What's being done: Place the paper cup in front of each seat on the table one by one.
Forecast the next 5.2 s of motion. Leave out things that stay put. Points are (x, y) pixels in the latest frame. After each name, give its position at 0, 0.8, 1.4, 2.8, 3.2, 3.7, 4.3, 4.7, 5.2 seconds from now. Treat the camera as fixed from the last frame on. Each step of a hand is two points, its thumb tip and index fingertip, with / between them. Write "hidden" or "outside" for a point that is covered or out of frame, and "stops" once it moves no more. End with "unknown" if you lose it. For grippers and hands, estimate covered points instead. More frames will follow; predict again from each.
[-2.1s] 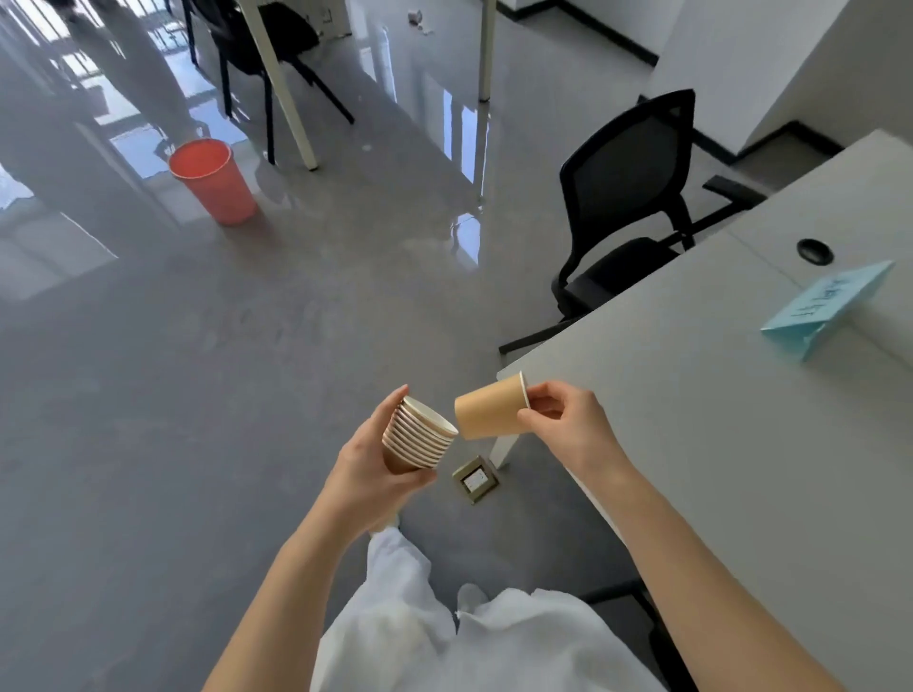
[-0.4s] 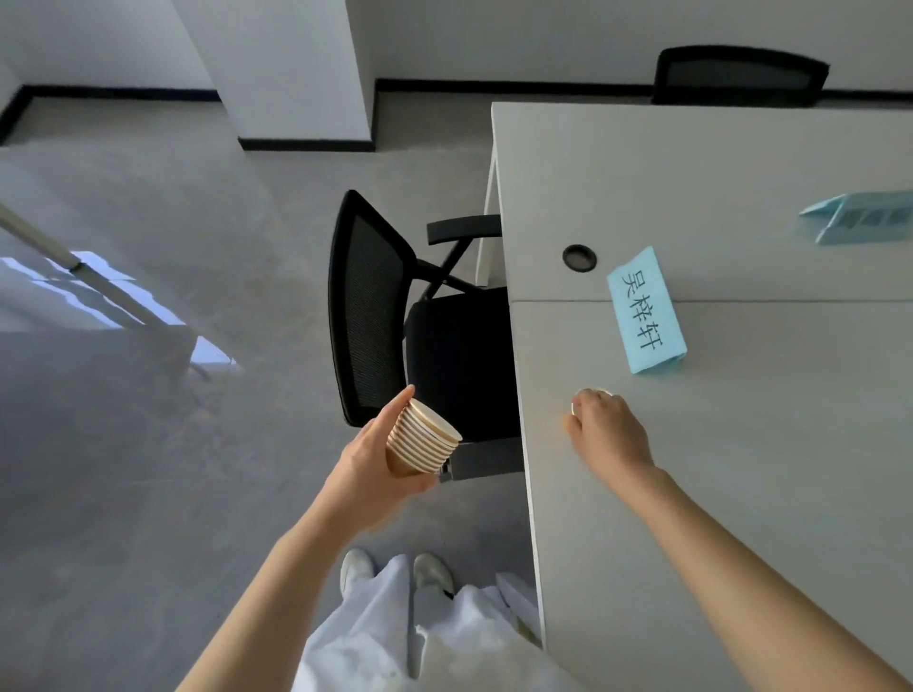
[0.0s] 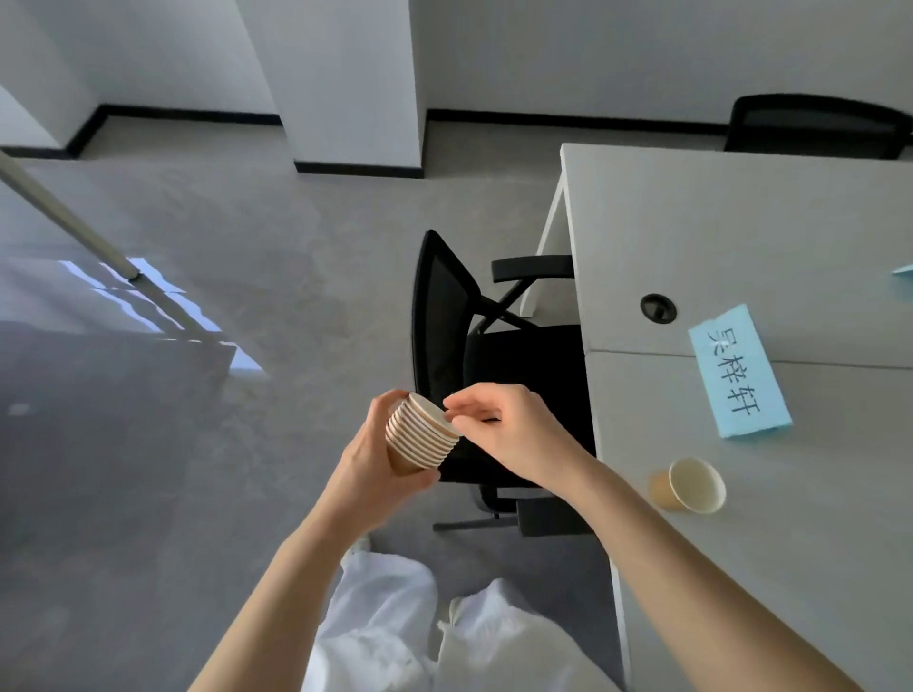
stack of brown paper cups: (418, 435) (256, 282) (325, 119) (592, 9) (665, 13) (763, 24) (819, 44) (840, 42) (879, 20)
brown paper cup: hidden hidden (381, 111) (631, 63) (703, 83) (777, 116) (829, 167) stops
left hand: (433, 474)/(412, 400) (257, 312)/(266, 258) (330, 140)/(332, 98) (592, 17)/outside (660, 19)/(688, 8) (752, 27)/(788, 23) (807, 48)/(843, 45) (827, 45)/(863, 44) (862, 21)/(902, 25)
right hand: (458, 421)/(444, 405) (274, 272)/(273, 271) (392, 98)/(395, 97) (635, 43)/(633, 47) (706, 61)/(711, 64) (776, 92)/(784, 97) (829, 141)/(832, 149) (864, 85)/(869, 87) (887, 17)/(886, 27)

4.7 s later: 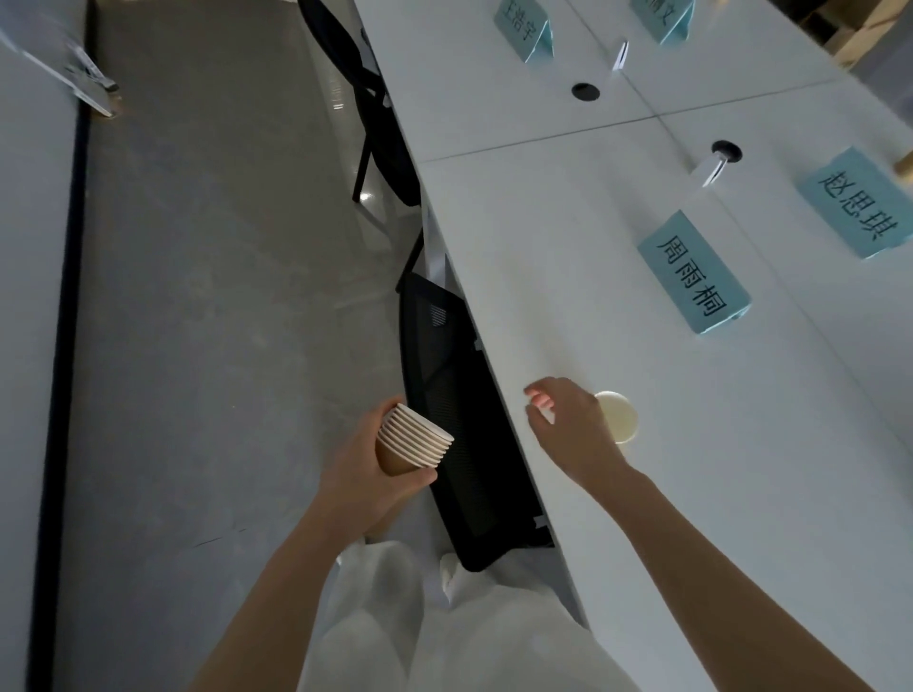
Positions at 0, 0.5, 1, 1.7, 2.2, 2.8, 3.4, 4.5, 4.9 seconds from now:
stack of brown paper cups: (409, 445) (270, 352) (261, 242) (278, 79) outside outside outside outside outside
brown paper cup: hidden hidden (262, 207) (321, 53) (336, 4) outside outside hidden hidden
left hand: (433, 473)/(406, 401) (289, 389)/(289, 317) (274, 273)/(279, 219) (290, 104)/(290, 62) (279, 22)/outside outside outside outside outside
right hand: (535, 405)/(527, 394) (290, 348)/(290, 341) (282, 232)/(284, 237) (350, 77)/(352, 73) (358, 26)/(361, 25) (403, 5)/(399, 11) outside outside outside

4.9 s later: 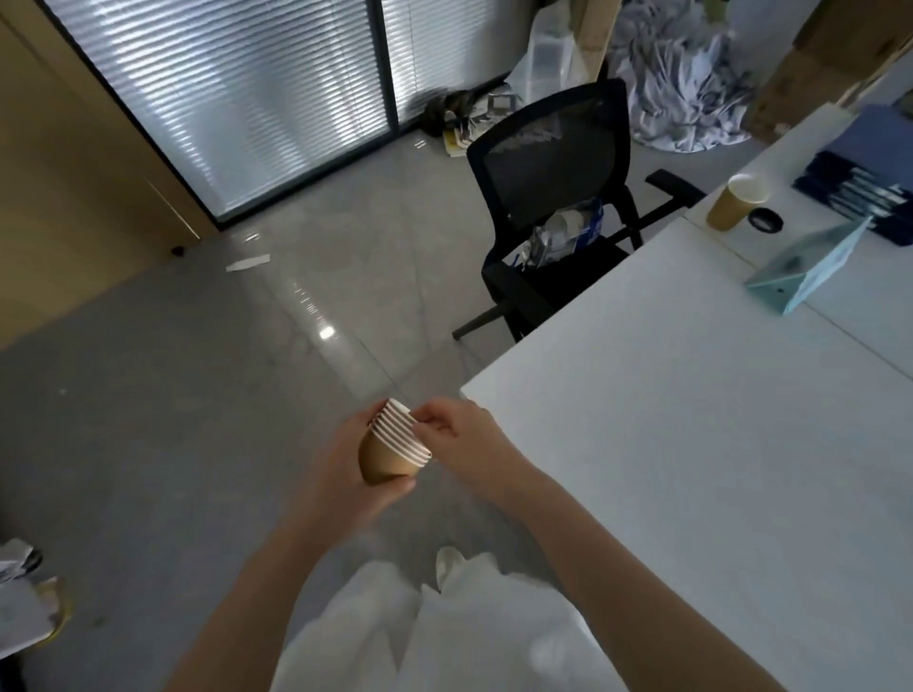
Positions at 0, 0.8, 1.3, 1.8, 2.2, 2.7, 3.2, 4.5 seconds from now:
stack of brown paper cups: (392, 444) (470, 265) (536, 254) (573, 281) (563, 293) (559, 270) stops
brown paper cup: (736, 203) (736, 203) (736, 203) (736, 203) (736, 203) (736, 203) (736, 203) (754, 323)
left hand: (413, 483)/(388, 406) (460, 244)/(476, 218) (548, 227)/(551, 212) (592, 260)/(587, 252) (584, 274)/(574, 269) (561, 259)/(564, 257) (657, 258)/(676, 250) (657, 325)/(655, 297)
right hand: (418, 423)/(407, 416) (484, 237)/(483, 230) (580, 216)/(572, 205) (610, 245)/(601, 245) (606, 265)/(591, 268) (614, 226)/(619, 233) (728, 200)/(758, 214) (731, 307)/(766, 325)

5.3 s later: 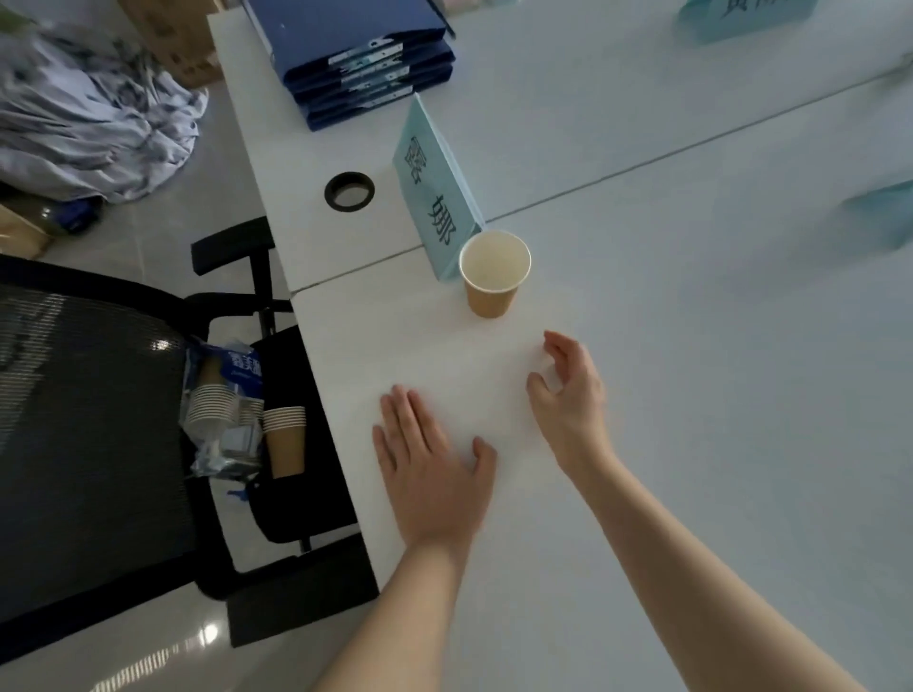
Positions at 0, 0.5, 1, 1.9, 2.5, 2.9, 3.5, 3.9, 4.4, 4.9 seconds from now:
left hand: (473, 446)/(408, 400) (474, 529)/(439, 466) outside outside outside outside outside outside outside outside
right hand: (537, 382)/(548, 336) outside/(792, 691) outside outside outside outside outside outside outside outside

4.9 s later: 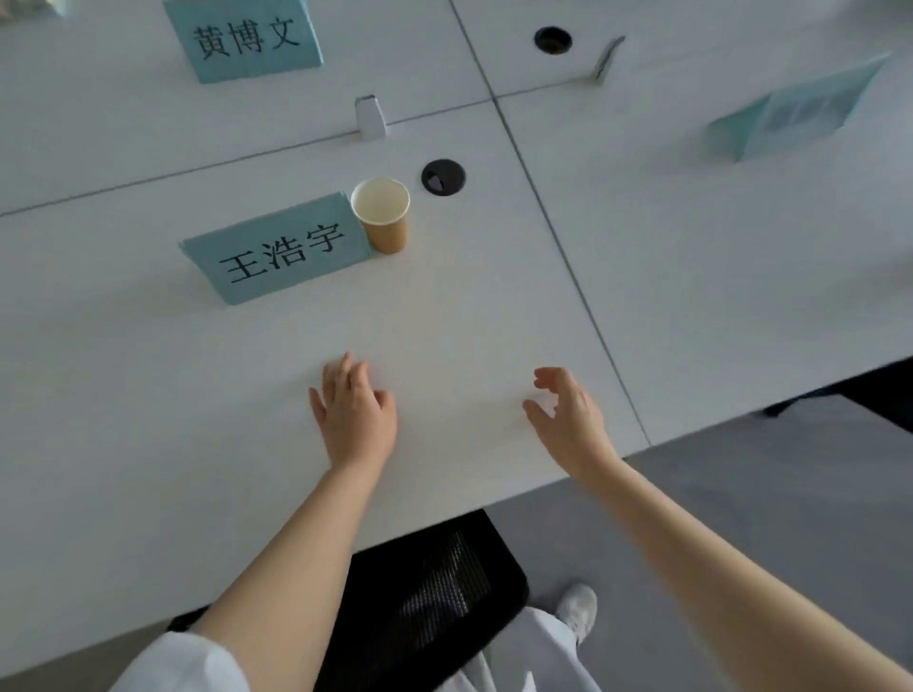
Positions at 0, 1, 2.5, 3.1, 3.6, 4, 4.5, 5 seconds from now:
brown paper cup: outside outside outside outside (874, 79) (871, 88) stops
left hand: (375, 398)/(359, 368) (890, 413)/(877, 385) outside/(905, 273) (897, 220)/(852, 196) (892, 223)/(854, 194) (899, 221)/(857, 193) outside outside
right hand: (529, 401)/(537, 375) outside outside outside (880, 96)/(881, 76) (898, 119)/(903, 92) outside outside

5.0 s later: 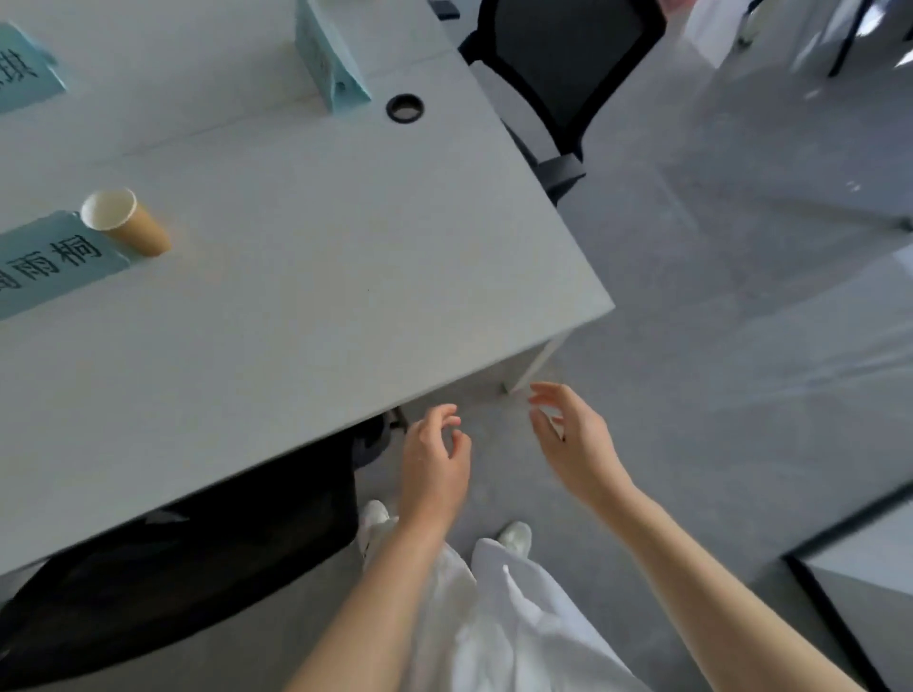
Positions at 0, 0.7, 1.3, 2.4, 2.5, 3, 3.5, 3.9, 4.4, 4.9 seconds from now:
brown paper cup: outside outside outside outside outside outside outside outside outside (303, 3)
left hand: (453, 434)/(455, 410) (572, 253)/(568, 246) (656, 65)/(648, 61) outside outside outside outside (389, 21)/(366, 45) (391, 25)/(368, 50) (390, 29)/(366, 48)
right hand: (537, 415)/(529, 395) (681, 222)/(669, 217) (752, 53)/(735, 53) outside outside outside outside outside outside outside

